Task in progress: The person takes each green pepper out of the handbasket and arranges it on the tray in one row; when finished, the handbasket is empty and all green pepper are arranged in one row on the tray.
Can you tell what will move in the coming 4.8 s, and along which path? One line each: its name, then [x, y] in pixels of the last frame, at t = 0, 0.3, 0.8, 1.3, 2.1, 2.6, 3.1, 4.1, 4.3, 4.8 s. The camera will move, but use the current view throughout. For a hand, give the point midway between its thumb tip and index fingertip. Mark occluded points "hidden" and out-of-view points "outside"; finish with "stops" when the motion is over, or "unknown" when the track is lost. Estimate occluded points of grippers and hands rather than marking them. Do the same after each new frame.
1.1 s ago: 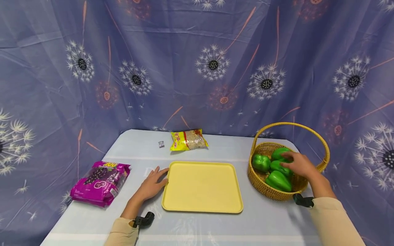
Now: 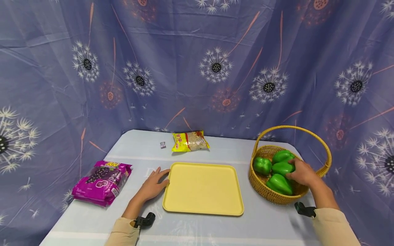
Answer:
green bell pepper: [283, 169] [285, 167] [284, 161] [278, 158] [241, 156] [218, 158] [203, 159] [184, 161] [180, 161] [178, 161]
right hand: [289, 169] [288, 163] [288, 156] [280, 152] [241, 152] [216, 155] [200, 156] [179, 157] [176, 158] [174, 158]

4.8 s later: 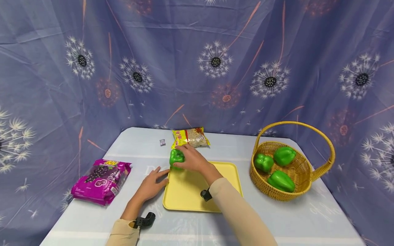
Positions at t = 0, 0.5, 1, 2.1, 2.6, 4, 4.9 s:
green bell pepper: [281, 180] [281, 180] [281, 180] [281, 180] [281, 180] [274, 175] [258, 161]
right hand: [174, 157] [183, 153] [204, 150] [253, 161] [267, 169] [275, 170] [262, 157]

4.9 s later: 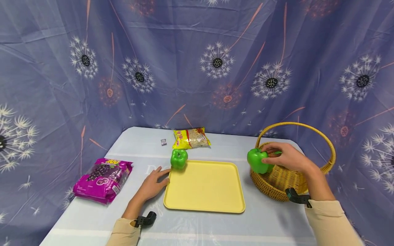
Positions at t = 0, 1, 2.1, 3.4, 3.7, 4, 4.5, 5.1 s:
green bell pepper: [259, 161] [236, 153] [212, 156] [197, 159] stops
right hand: [263, 158] [242, 154] [217, 158] [201, 162] [200, 162] [200, 162] [199, 162] [205, 155]

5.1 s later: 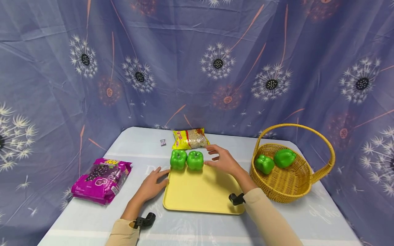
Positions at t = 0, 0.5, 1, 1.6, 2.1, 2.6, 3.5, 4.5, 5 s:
green bell pepper: [264, 164] [264, 164] [264, 164] [264, 164] [264, 164] [268, 166] [280, 169] [285, 174] [279, 169]
right hand: [205, 156] [217, 154] [233, 152] [249, 152] [256, 154] [268, 154] [277, 161] [282, 171] [281, 164]

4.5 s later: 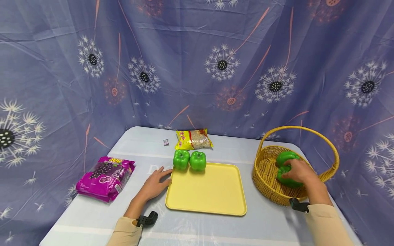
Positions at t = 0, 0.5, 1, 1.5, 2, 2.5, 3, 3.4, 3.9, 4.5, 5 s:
green bell pepper: [288, 176] [282, 170] [278, 168] [277, 168] [276, 167] [275, 164] [271, 161] [264, 161] [254, 159] [243, 158] [235, 159]
right hand: [285, 173] [284, 166] [281, 165] [280, 164] [280, 163] [280, 160] [277, 158] [269, 158] [258, 156] [245, 156] [238, 157]

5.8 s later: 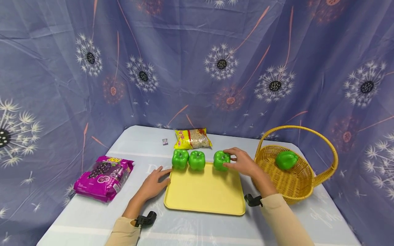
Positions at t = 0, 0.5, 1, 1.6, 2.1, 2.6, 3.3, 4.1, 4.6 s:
green bell pepper: [222, 161] [216, 161] stops
right hand: [224, 159] [217, 159] [216, 159] [214, 159] [218, 157] [230, 157] [252, 157] [267, 150] [273, 151]

